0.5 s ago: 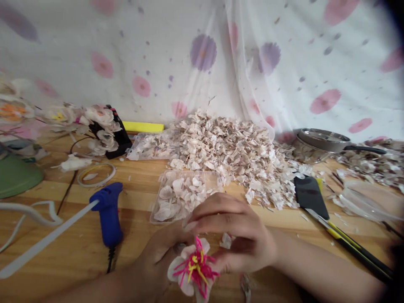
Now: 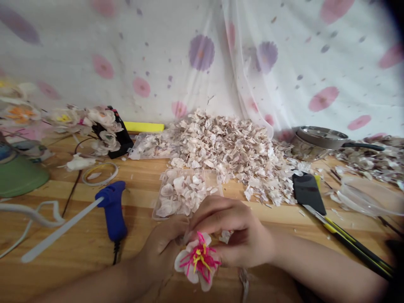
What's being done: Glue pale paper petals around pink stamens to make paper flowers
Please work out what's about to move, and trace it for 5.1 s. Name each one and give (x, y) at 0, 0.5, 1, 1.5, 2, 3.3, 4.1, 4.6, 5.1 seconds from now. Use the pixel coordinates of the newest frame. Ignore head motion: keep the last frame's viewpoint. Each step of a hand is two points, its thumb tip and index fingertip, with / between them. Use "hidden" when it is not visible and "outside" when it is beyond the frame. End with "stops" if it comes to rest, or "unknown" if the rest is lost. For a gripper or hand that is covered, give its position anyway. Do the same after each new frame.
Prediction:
paper flower with pink stamens on a stem: (198, 260) (200, 228) (202, 202) (203, 208) (199, 203) (191, 188) (187, 190) (181, 189) (183, 189)
right hand: (205, 268)/(189, 248) (195, 267)/(189, 242) (200, 213)/(195, 222) (198, 219)/(194, 228) (195, 211)/(198, 225) (214, 224)/(207, 226) (210, 194)/(214, 184) (201, 198)/(198, 202) (210, 244)/(200, 250)

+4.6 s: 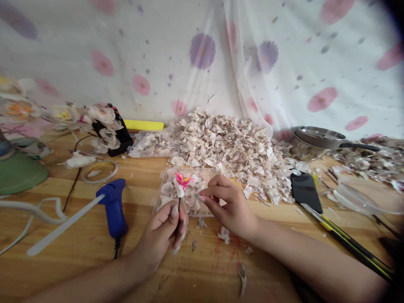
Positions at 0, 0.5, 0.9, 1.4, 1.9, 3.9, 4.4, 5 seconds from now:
paper flower with pink stamens on a stem: (182, 187) (183, 187) (181, 185) (181, 184) (181, 184) hidden (145, 284) (173, 259)
blue hot glue gun: (115, 206) (115, 206) (115, 206) (115, 206) (115, 206) hidden outside outside
right hand: (201, 196)/(198, 200) (210, 240)/(201, 246) (205, 236)/(187, 241) (224, 168)/(229, 177) (210, 177)/(211, 180) unknown

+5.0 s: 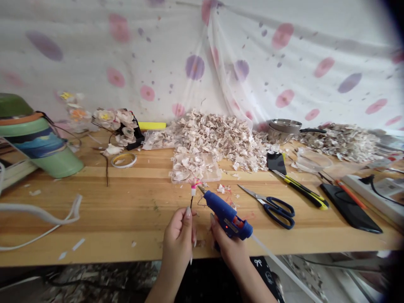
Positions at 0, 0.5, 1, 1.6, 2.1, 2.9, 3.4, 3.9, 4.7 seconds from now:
paper flower with pink stamens on a stem: (194, 189) (194, 191) (194, 190) (195, 190) (195, 190) (191, 189) (111, 216) (114, 202) (194, 142)
blue hot glue gun: (226, 215) (224, 214) (223, 215) (225, 215) (224, 215) (217, 214) (155, 184) (137, 177) (138, 181)
left hand: (192, 208)/(195, 215) (193, 209)/(196, 217) (192, 208)/(197, 217) (193, 208)/(196, 216) (194, 208)/(197, 216) (190, 210)/(195, 218) (131, 248)/(146, 258) (122, 234)/(134, 237) (192, 158)/(194, 166)
right hand: (211, 215)/(215, 230) (209, 216)/(214, 228) (209, 216)/(214, 229) (212, 217)/(213, 228) (210, 216)/(214, 229) (204, 218)/(212, 230) (144, 195)/(151, 200) (126, 194)/(145, 184) (214, 170)/(210, 168)

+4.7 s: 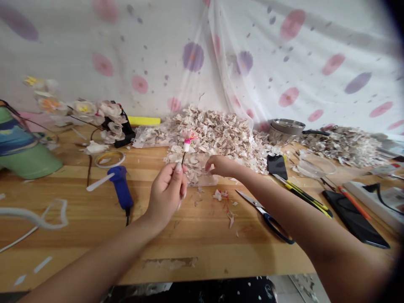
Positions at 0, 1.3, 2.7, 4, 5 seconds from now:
paper flower with pink stamens on a stem: (187, 144) (180, 156) (186, 158) (201, 170) (201, 171)
pale paper petal: hidden (194, 181) (199, 171) (205, 164) (216, 158)
left hand: (184, 164)/(186, 173) (196, 177)/(183, 182) (191, 173)/(189, 185) (200, 188)/(199, 199) (201, 186)/(199, 197)
right hand: (211, 173)/(206, 171) (198, 185)/(197, 182) (200, 171)/(200, 173) (206, 165)/(210, 168) (217, 161)/(217, 159)

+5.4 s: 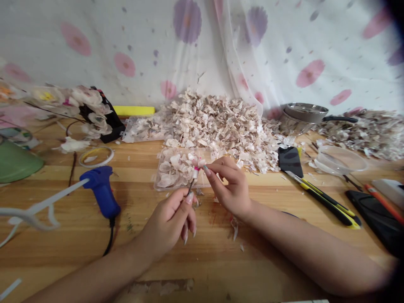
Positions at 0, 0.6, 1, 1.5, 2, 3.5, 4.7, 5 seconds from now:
paper flower with pink stamens on a stem: (196, 171) (190, 168) (195, 171) (193, 172) (194, 176) (201, 181) (198, 176) (198, 177)
pale paper petal: (202, 164) (207, 166) (201, 164) (203, 170) (202, 174) (209, 176) stops
left hand: (194, 194)/(195, 205) (192, 188)/(190, 199) (193, 194)/(193, 206) (192, 197)/(193, 208) (188, 208)/(195, 212) (188, 211)/(197, 197) (189, 205)/(198, 192) (190, 205)/(200, 195)
right hand: (207, 171)/(200, 172) (213, 167)/(207, 170) (207, 171)/(198, 170) (209, 179)/(202, 177) (201, 198)/(191, 187) (208, 183)/(186, 198) (209, 179)/(192, 194) (207, 178)/(189, 194)

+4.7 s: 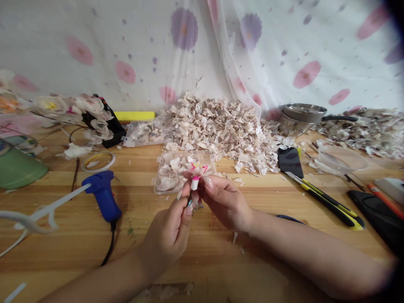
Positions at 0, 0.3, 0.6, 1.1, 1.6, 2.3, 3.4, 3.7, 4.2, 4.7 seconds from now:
left hand: (188, 208)/(197, 195) (189, 208)/(198, 198) (189, 209)/(197, 200) (196, 202)/(196, 217) (197, 205)/(198, 221) (203, 209)/(199, 226) (194, 208)/(196, 224) (189, 203)/(196, 207) (188, 198)/(192, 201) (187, 200)/(193, 201)
right hand: (206, 182)/(189, 197) (204, 181)/(186, 198) (203, 182)/(186, 197) (203, 176)/(189, 195) (205, 179)/(193, 197) (203, 186)/(197, 198) (202, 185)/(195, 189) (199, 183)/(200, 164) (196, 184)/(204, 159) (194, 189)/(198, 164)

